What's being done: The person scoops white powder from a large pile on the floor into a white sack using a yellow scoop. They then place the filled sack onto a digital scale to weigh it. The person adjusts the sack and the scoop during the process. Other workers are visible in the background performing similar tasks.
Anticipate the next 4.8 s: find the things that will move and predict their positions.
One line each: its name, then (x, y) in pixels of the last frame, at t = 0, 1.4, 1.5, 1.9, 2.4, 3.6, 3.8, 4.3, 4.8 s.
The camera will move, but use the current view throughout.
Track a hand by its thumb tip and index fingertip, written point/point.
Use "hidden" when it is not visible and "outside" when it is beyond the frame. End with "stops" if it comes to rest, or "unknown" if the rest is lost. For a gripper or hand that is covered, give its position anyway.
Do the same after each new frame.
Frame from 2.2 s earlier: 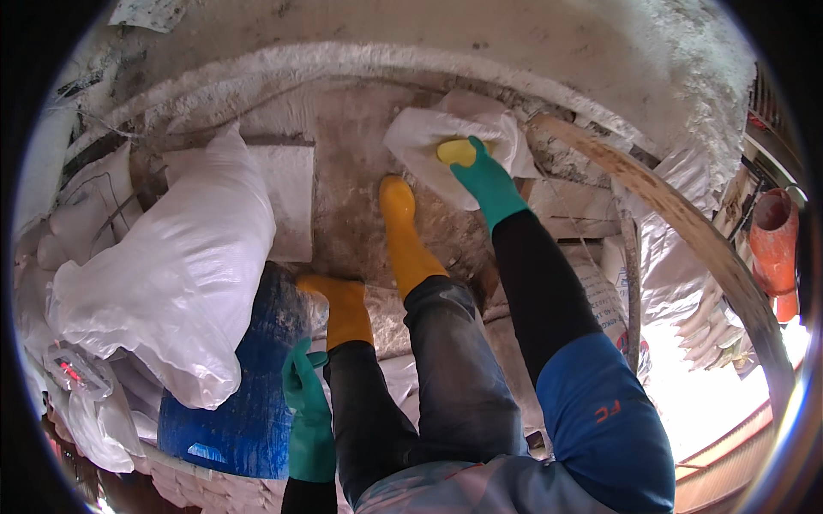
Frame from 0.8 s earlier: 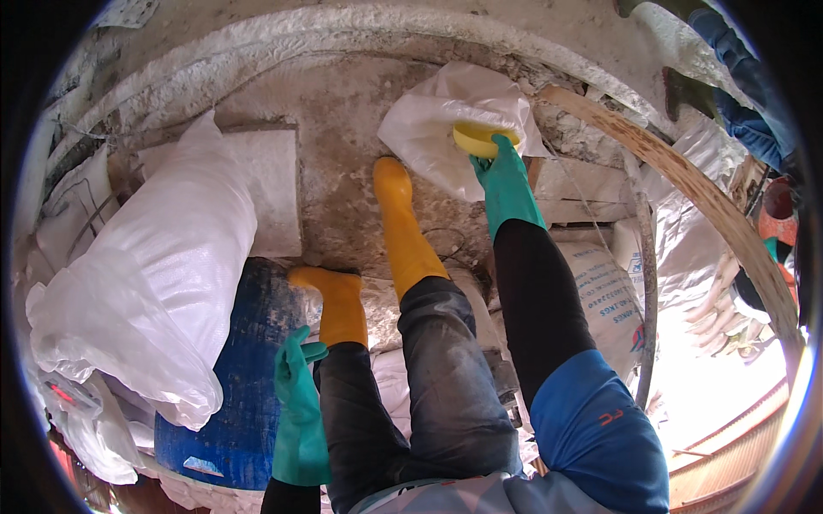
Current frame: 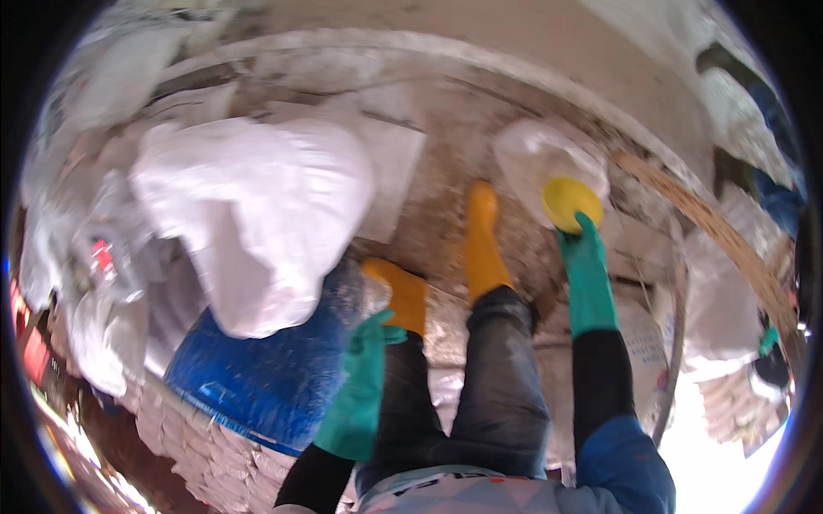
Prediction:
yellow bowl scoop: (570, 203) (269, 177) (267, 173) (277, 192) (289, 202) (301, 223) (306, 227) (310, 225) (296, 194)
large white sack of powder: (255, 212) (294, 193) (300, 185) (295, 198) (291, 209) (290, 225) (287, 226) (283, 232) (272, 241)
left hand: (375, 324)/(387, 316) (288, 281)/(325, 267) (301, 276)/(337, 273) (309, 283)/(347, 290) (301, 284)/(349, 293) (317, 299)/(356, 307) (310, 297)/(351, 303) (304, 295)/(344, 297) (303, 302)/(345, 307)
right hand: (579, 214)/(576, 207) (278, 160)/(244, 155) (282, 163)/(250, 152) (284, 184)/(271, 172) (295, 190)/(285, 182) (311, 207)/(290, 206) (310, 208)/(293, 211) (313, 211)/(305, 214) (292, 196)/(288, 183)

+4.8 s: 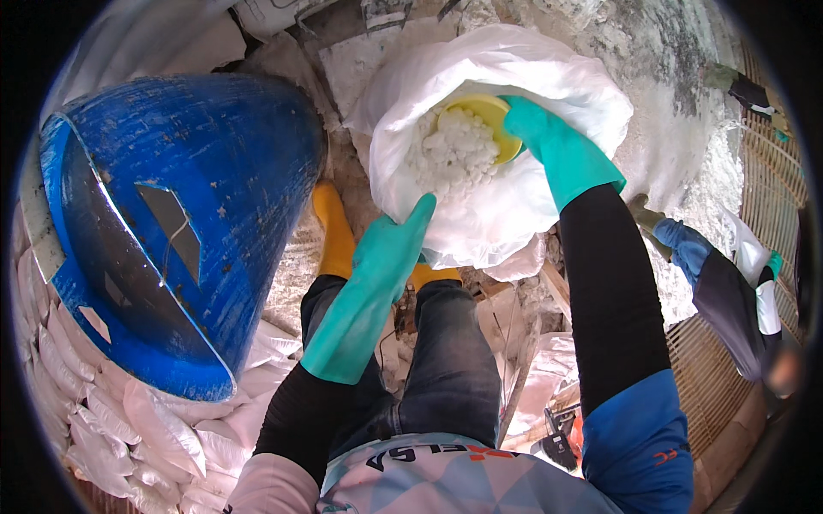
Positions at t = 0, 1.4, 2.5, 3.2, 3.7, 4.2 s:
yellow bowl scoop: (486, 126) (531, 280) (536, 285) (464, 148) (445, 170) (437, 165)
large white sack of powder: (489, 144) (513, 181) (513, 181) (513, 181) (490, 148) (497, 155)
left hand: (427, 201)/(409, 230) (393, 279)/(389, 288) (371, 278)/(371, 287) (428, 229)/(388, 218) (455, 230)/(440, 242) (446, 236)/(437, 244)
right hand: (496, 129)/(479, 108) (537, 280)/(538, 279) (537, 277)/(540, 287) (491, 174)/(492, 126) (469, 190)/(455, 148) (459, 183)/(446, 157)

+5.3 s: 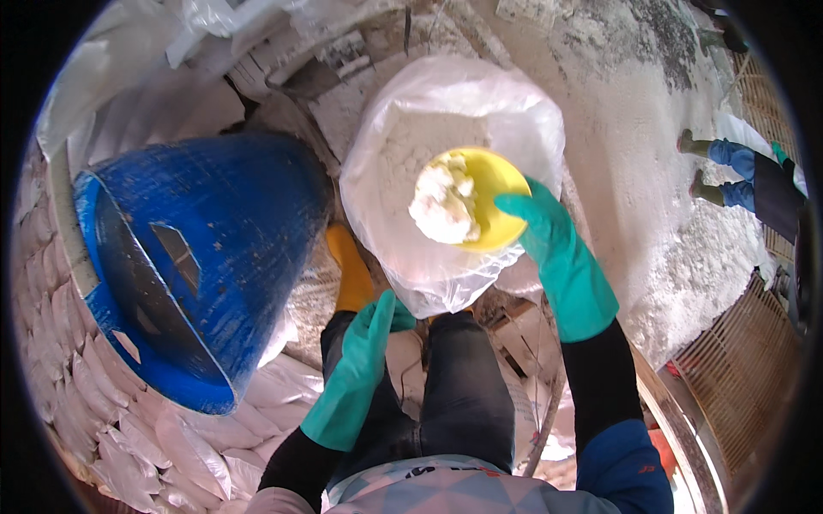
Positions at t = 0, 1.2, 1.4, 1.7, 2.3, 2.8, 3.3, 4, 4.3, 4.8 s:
yellow bowl scoop: (478, 199) (561, 322) (538, 314) (527, 291) (528, 290) (581, 260) (437, 139) (409, 143) (402, 164) (404, 170)
left hand: (390, 299)/(401, 307) (416, 301)/(425, 314) (407, 297)/(415, 314) (411, 295)/(416, 313) (420, 297)/(426, 315) (366, 306)/(380, 307) (377, 226)/(333, 228) (385, 220)/(382, 238) stops
right hand: (503, 201)/(485, 176) (569, 337)/(566, 305) (543, 324)/(542, 316) (536, 289)/(532, 290) (536, 287)/(533, 295) (588, 275)/(585, 266) (455, 159)/(461, 124) (427, 164)/(421, 125) (428, 183)/(413, 143) (423, 189)/(417, 152)

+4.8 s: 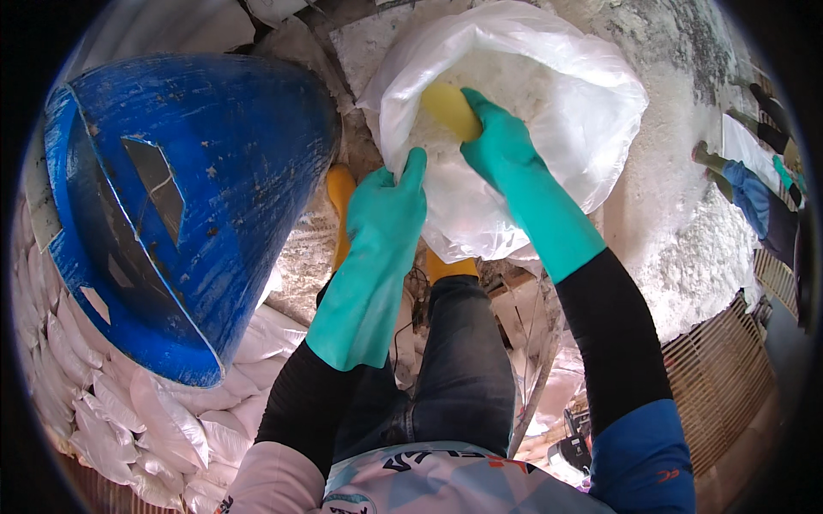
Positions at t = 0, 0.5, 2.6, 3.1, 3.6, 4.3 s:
yellow bowl scoop: (450, 111) (449, 107) (527, 157) (526, 164) (559, 197) (552, 277)
left hand: (426, 155)/(413, 178) (415, 156)/(415, 184) (386, 220)/(398, 241) (391, 233)/(408, 252) (383, 237)/(398, 259) (385, 239)/(385, 256)
right hand: (469, 135)/(468, 94) (465, 140)/(464, 97) (553, 188)/(545, 151) (556, 199)/(549, 162) (589, 234)/(575, 197) (557, 281)/(556, 274)

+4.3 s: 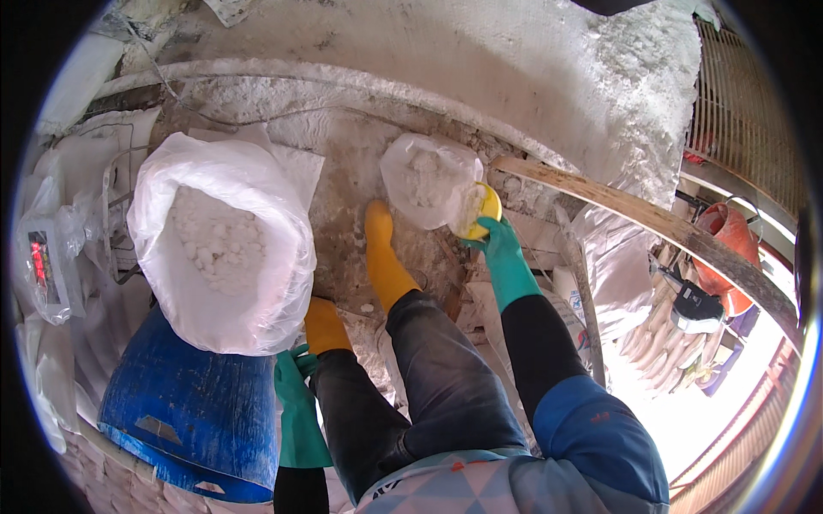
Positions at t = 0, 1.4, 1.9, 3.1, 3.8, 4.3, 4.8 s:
yellow bowl scoop: (481, 211) (433, 184) stops
large white sack of powder: (222, 242) (222, 242) (222, 242) (221, 246) (245, 233) (223, 261) (234, 241)
left hand: (279, 350)/(303, 350) (160, 386)/(174, 371) (192, 311)/(182, 314) (218, 296)/(228, 293) (259, 314)/(263, 309) (231, 330)/(242, 333) (218, 304)/(208, 291)
right hand: (479, 216)/(481, 205) (496, 321)/(503, 293) (489, 245)/(497, 222) (232, 191)/(250, 147) (316, 162)/(309, 135) (261, 159)/(266, 110) (256, 147)/(253, 129)

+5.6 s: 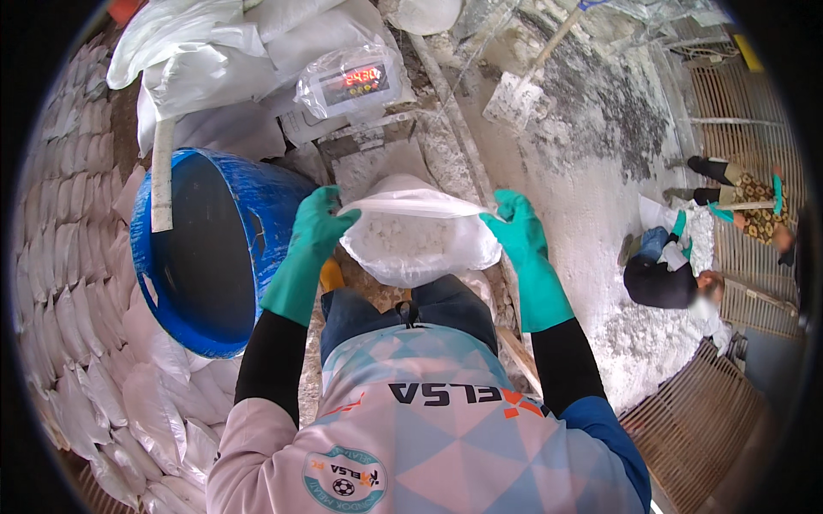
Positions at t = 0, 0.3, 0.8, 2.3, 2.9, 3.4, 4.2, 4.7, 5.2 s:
large white sack of powder: (417, 229) (414, 235) (414, 246) (422, 244) (421, 237) (420, 234) (421, 261) (428, 267) (436, 268)
left hand: (358, 218)/(336, 192) (365, 248)/(351, 242) (363, 265)/(363, 267) (383, 202)/(375, 195) (363, 193)/(352, 180) (363, 263)/(355, 256) (325, 250)/(318, 241) (295, 242)/(294, 233) (398, 265)/(403, 251)
right hand: (484, 221)/(501, 195) (463, 252)/(487, 237) (474, 277)/(481, 265) (479, 242)/(494, 228) (486, 214)/(509, 201) (461, 275)/(479, 261) (514, 300)/(515, 294) (515, 318)/(525, 323) (533, 287)/(544, 281)

